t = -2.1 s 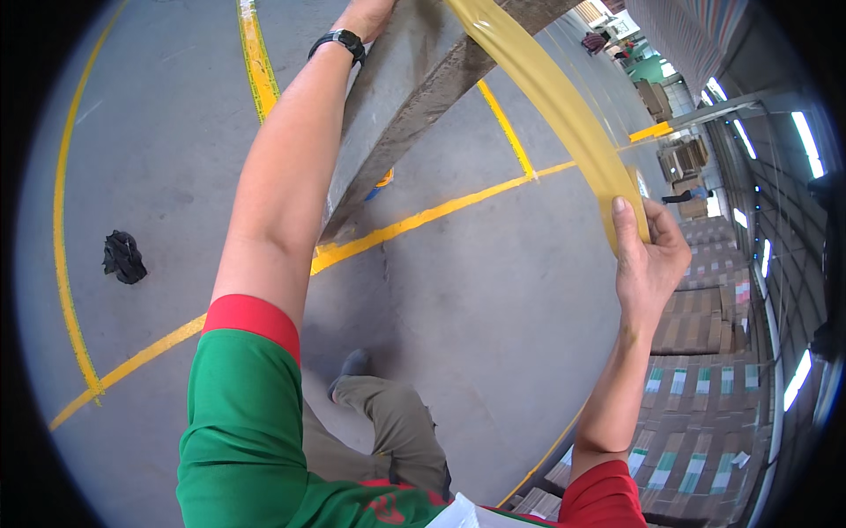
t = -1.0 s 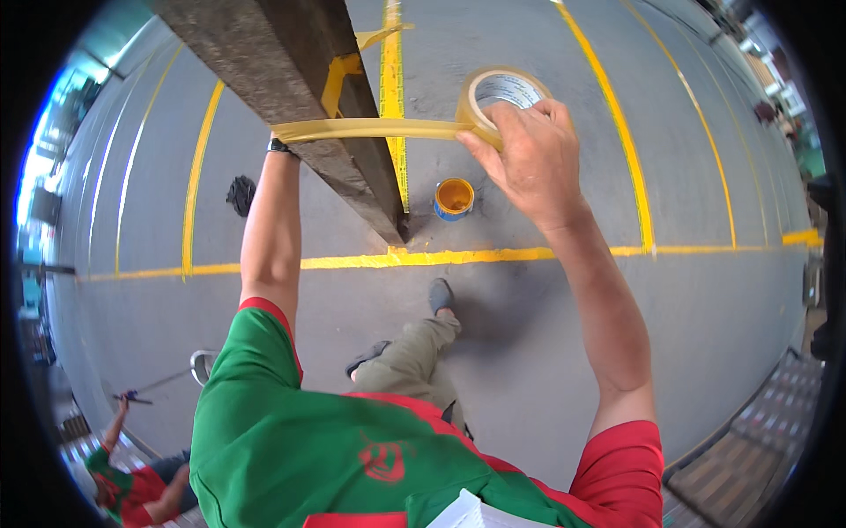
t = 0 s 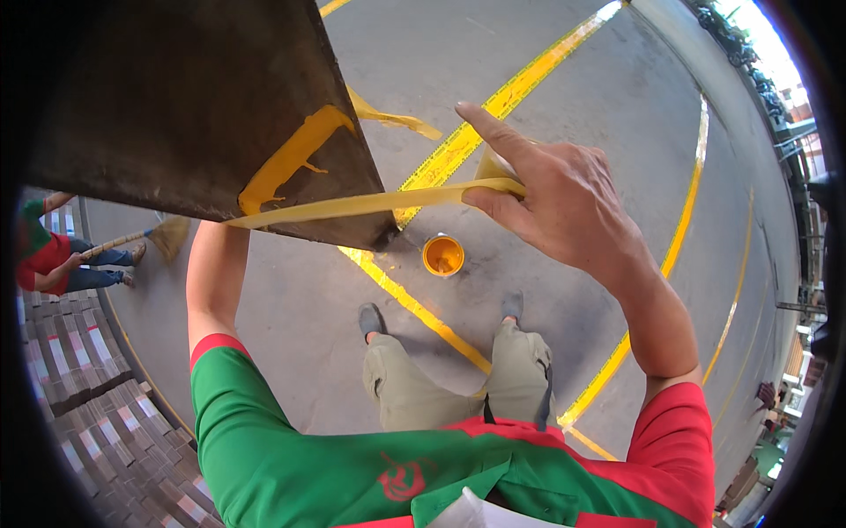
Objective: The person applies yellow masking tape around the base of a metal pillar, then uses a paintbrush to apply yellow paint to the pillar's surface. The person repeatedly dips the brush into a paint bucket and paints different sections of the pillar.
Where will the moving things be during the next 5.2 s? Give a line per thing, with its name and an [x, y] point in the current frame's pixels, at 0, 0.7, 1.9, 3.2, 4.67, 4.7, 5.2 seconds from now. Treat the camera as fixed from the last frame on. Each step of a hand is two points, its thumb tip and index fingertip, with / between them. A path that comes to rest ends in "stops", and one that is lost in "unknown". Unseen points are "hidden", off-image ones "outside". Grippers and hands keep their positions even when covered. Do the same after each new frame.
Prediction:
roll of yellowish tape: [509, 169] [500, 177] [492, 174] [464, 93] [405, 23] [405, 25] [429, 54]
left hand: [194, 152]/[214, 147] [270, 242]/[304, 240] [352, 169]/[382, 149] [337, 164]/[350, 163] [333, 167]/[314, 167] [334, 165]/[312, 167] [320, 190]/[312, 169]
right hand: [478, 189]/[464, 105] [480, 220]/[457, 148] [477, 224]/[468, 196] [457, 119]/[441, 90] [410, 51]/[375, 36] [411, 52]/[375, 37] [427, 76]/[382, 65]

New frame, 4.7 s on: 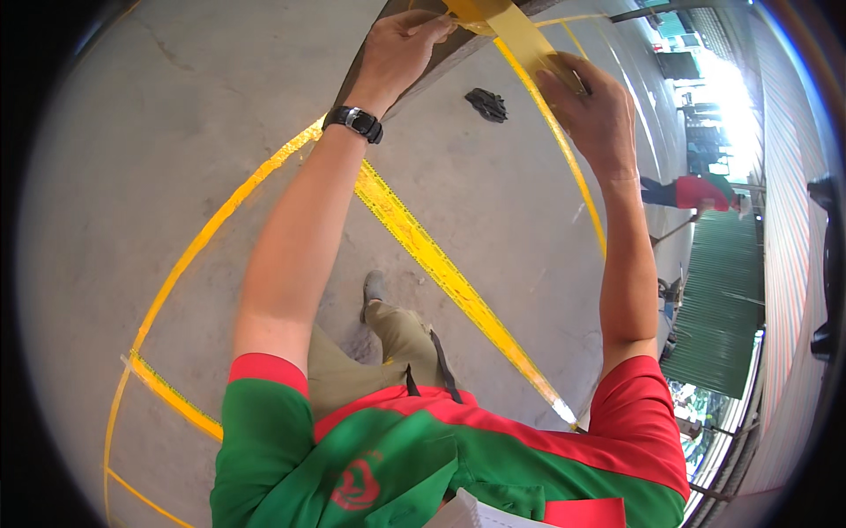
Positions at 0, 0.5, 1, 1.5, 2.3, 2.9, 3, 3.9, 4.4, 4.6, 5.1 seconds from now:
roll of yellowish tape: [566, 79] [543, 78] [515, 65] [511, 78] [525, 83] [520, 98] [508, 92] outside [379, 43] [451, 89] [522, 93]
left hand: [452, 15]/[447, 19] [430, 12]/[448, 12] [444, 17]/[461, 12] [436, 14]/[456, 13] [411, 29]/[418, 27] [410, 20]/[421, 23] [415, 17]/[428, 23] [447, 21]/[459, 26] [431, 18]/[442, 20] [430, 6]/[440, 11] [401, 1]/outside
right hand: [543, 75]/[554, 62] [526, 60]/[532, 47] [495, 63]/[502, 67] [495, 80]/[501, 67] [486, 75]/[494, 68] [478, 98]/[489, 82] [466, 95]/[477, 79] [234, 4]/outside [299, 36]/[323, 26] [398, 80]/[418, 64] [491, 87]/[500, 73]

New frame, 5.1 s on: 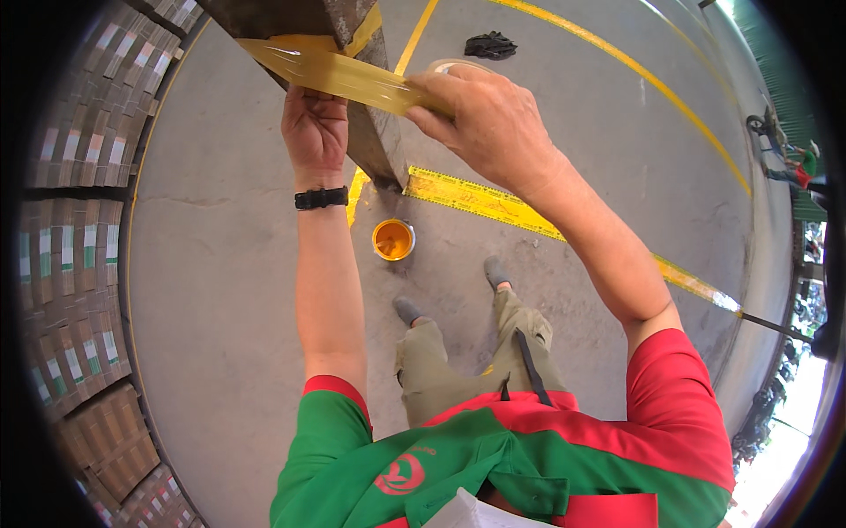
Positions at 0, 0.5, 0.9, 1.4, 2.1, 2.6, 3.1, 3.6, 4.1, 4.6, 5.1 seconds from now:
roll of yellowish tape: [456, 86] [478, 57] [476, 23] [473, 29] [464, 3] outside outside outside outside [217, 13] [171, 88]
left hand: [287, 91]/[299, 65] [275, 88]/[291, 59] [291, 77]/[304, 59] [305, 79]/[316, 76] [298, 91]/[311, 78] [263, 144]/[269, 135] [365, 87]/[337, 129] [424, 99]/[411, 126] [388, 16]/[377, 51] outside/[429, 5] outside/[387, 7]
right hand: [418, 113]/[417, 86] [435, 91]/[434, 71] [447, 43]/[456, 32] [433, 76]/[433, 60] [437, 38]/[435, 29] [389, 30]/[367, 17] outside outside outside outside/[240, 5] [206, 63]/[197, 72]

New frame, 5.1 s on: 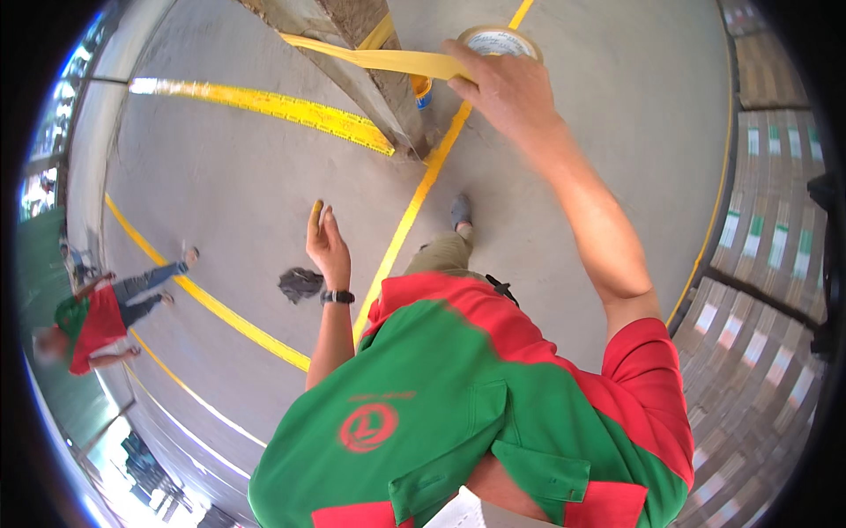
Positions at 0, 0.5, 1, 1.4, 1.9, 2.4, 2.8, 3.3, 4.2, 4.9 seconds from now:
roll of yellowish tape: [497, 55] [475, 4] outside outside hidden hidden hidden outside [590, 2] outside
left hand: [327, 214]/[318, 201] [376, 116]/[353, 105] [452, 131]/[419, 132] [452, 139]/[424, 145] [378, 31]/[328, 70] [374, 35]/[317, 71] [376, 25]/[320, 50] [377, 32]/[336, 68] outside/[443, 44] [335, 27]/[331, 20]
right hand: [456, 78]/[449, 47] [451, 39]/[441, 24] [432, 24]/[418, 18] [400, 12]/[386, 5] [394, 16]/[376, 21] [372, 29]/[366, 35] [360, 38]/[342, 36] outside outside outside

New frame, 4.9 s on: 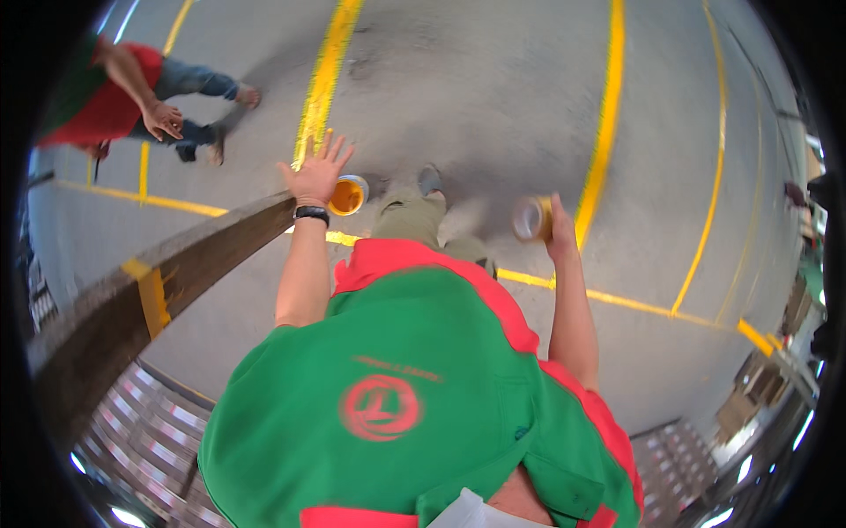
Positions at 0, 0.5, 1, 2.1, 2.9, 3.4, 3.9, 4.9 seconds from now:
roll of yellowish tape: [534, 219] [529, 87] [452, 16] [351, 118] hidden hidden hidden [362, 147]
left hand: [274, 161]/[313, 131] [298, 230]/[319, 213] [466, 312]/[469, 291] [424, 216]/[418, 228] [418, 215]/[415, 227] [421, 215]/[418, 224] [405, 234]/[402, 241] [435, 206]/[439, 227]
right hand: [554, 195]/[536, 197] [525, 63]/[523, 72] [445, 17]/[446, 10] [349, 112]/[348, 113] [308, 165]/[302, 168] [332, 177]/[326, 183] [325, 169]/[317, 176] [322, 171]/[317, 177]

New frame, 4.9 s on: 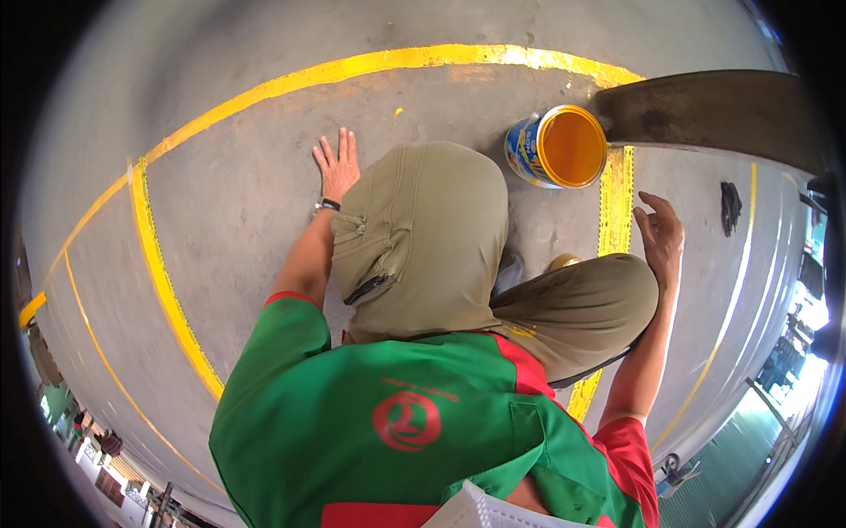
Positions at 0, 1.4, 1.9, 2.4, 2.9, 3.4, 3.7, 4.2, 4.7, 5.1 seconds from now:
left hand: [370, 164]/[346, 131] [339, 138]/[338, 130] [341, 145]/[336, 134] [354, 133]/[343, 128] outside unknown
right hand: [638, 211]/[642, 195] [609, 197]/[616, 180] [608, 202]/[615, 185] [614, 204]/[620, 188] [647, 188]/[657, 168] [675, 22]/[720, 7] [559, 40]/outside outside [658, 43]/[653, 3] [686, 155]/[681, 136]

